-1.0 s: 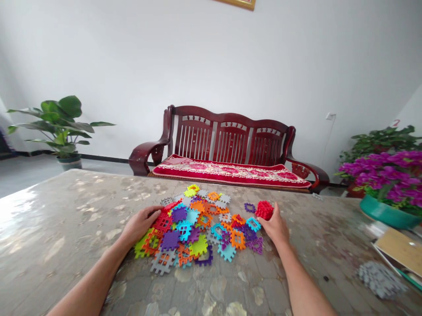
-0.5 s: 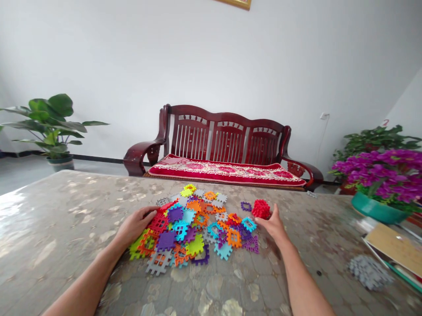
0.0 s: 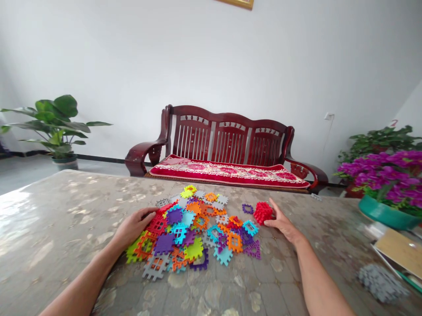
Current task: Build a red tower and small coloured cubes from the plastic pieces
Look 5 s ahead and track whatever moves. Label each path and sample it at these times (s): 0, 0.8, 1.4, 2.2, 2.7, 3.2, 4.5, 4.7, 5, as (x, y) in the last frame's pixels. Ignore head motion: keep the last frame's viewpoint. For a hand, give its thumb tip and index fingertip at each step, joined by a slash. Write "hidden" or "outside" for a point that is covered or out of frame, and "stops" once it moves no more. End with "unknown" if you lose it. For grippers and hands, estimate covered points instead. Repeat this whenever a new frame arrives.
left hand: (157, 213)/(160, 211) (157, 213)/(161, 210) (156, 213)/(160, 210) (156, 213)/(160, 210) (156, 212)/(161, 211) (156, 213)/(161, 210) (161, 213)/(168, 207) (161, 215)/(169, 208) (162, 215)/(170, 210)
right hand: (264, 219)/(270, 198) (260, 217)/(277, 207) (256, 214)/(281, 210) (261, 216)/(282, 209) (270, 219)/(285, 212) (222, 239)/(221, 222) (196, 228)/(180, 217) (179, 234)/(162, 232) (196, 225)/(187, 222)

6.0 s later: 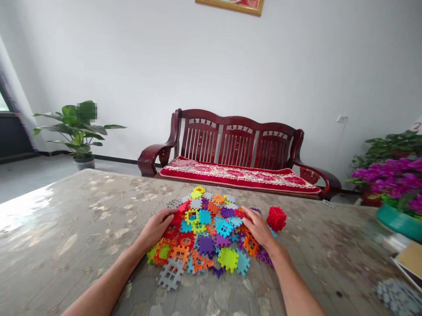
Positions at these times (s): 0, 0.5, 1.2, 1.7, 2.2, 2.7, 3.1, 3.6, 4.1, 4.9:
red window tile: (241, 213) (240, 215) (274, 206) (278, 212) stops
solid red tile: hidden hidden hidden hidden hidden hidden hidden hidden (183, 213) (175, 221)
left hand: (174, 216)/(179, 213) (174, 215)/(179, 212) (175, 215)/(178, 212) (175, 215)/(178, 212) (175, 216)/(178, 212) (175, 215)/(179, 212) (174, 215)/(179, 212) (171, 213)/(175, 204) unknown
right hand: (245, 219)/(241, 207) (242, 222)/(240, 209) (269, 208)/(279, 199) (274, 211)/(294, 204) (272, 213)/(295, 209) (272, 214)/(292, 209) (276, 213)/(289, 207) (207, 227)/(201, 220) (187, 219)/(181, 206) (176, 229)/(173, 218)

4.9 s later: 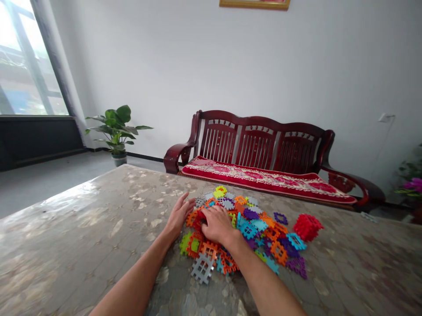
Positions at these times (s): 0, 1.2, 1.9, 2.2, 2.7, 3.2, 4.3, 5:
solid red tile: (202, 217) (255, 225) (254, 226) (254, 227) (256, 227) (314, 217) (310, 220) (310, 220)
left hand: (191, 201)/(188, 193) (198, 206)/(196, 199) (200, 207)/(199, 203) stops
right hand: (203, 225)/(200, 214) (275, 236)/(265, 219) (264, 232)/(255, 214) (262, 231)/(254, 214) (257, 229)/(257, 215) (309, 213)/(323, 210) (302, 219)/(323, 211) (301, 218)/(321, 211)

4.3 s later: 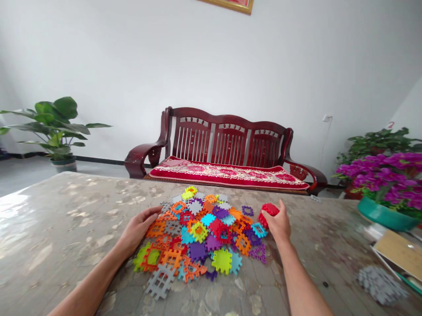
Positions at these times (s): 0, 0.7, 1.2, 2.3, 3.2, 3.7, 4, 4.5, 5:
red frame tile: (224, 236) (224, 236) (224, 236) (233, 223) (237, 220) (273, 205) (274, 206) (270, 209) (270, 209)
right hand: (264, 209)/(281, 199) (263, 208)/(279, 200) (230, 228)/(225, 216) (242, 225)/(232, 215) (236, 227)/(235, 212) (270, 206)/(275, 200) (271, 207)/(278, 201) (241, 215)/(239, 208) (217, 235)/(218, 218)

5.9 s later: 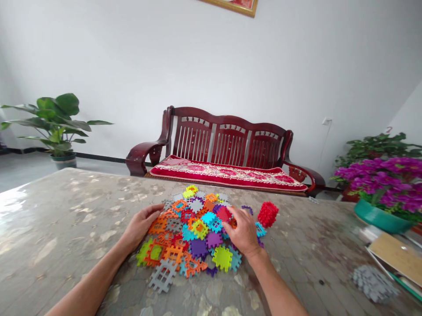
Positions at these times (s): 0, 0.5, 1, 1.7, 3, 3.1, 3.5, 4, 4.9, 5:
solid red tile: (224, 213) (272, 204) (271, 207) (270, 208) (270, 208) (270, 208) (270, 208) hidden hidden hidden
solid red tile: hidden hidden hidden hidden (247, 225) (249, 224) (250, 225) (272, 206) stops
right hand: (226, 221)/(227, 207) (271, 206)/(278, 197) (269, 207)/(275, 199) (256, 211)/(251, 204) (253, 229)/(249, 223) (252, 230)/(250, 220) (251, 231)/(250, 219) (270, 208)/(275, 202) (268, 209)/(276, 200) (267, 210)/(276, 201)

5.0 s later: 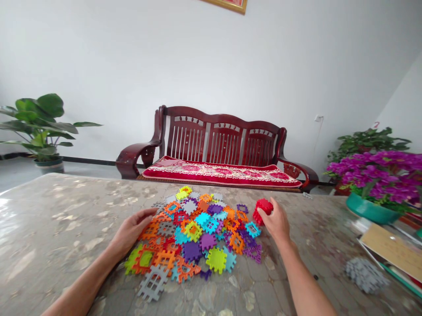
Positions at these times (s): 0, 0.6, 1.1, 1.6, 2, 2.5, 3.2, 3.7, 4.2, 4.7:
red window tile: hidden hidden (180, 217) (180, 217) (180, 217) (177, 217) (207, 222) (207, 223) (254, 198) (265, 205)
left hand: (156, 216)/(158, 212) (157, 216)/(158, 213) (156, 216)/(158, 212) (156, 216)/(159, 212) (155, 217)/(159, 212) (153, 216)/(159, 212) (147, 215)/(152, 210) stops
right hand: (261, 208)/(270, 198) (263, 209)/(268, 200) (243, 228)/(239, 228) (234, 223)/(231, 226) (199, 216)/(191, 209) (178, 219)/(172, 217) (213, 225)/(210, 214) (208, 230)/(205, 218) (251, 201)/(254, 192) (267, 204)/(273, 196)

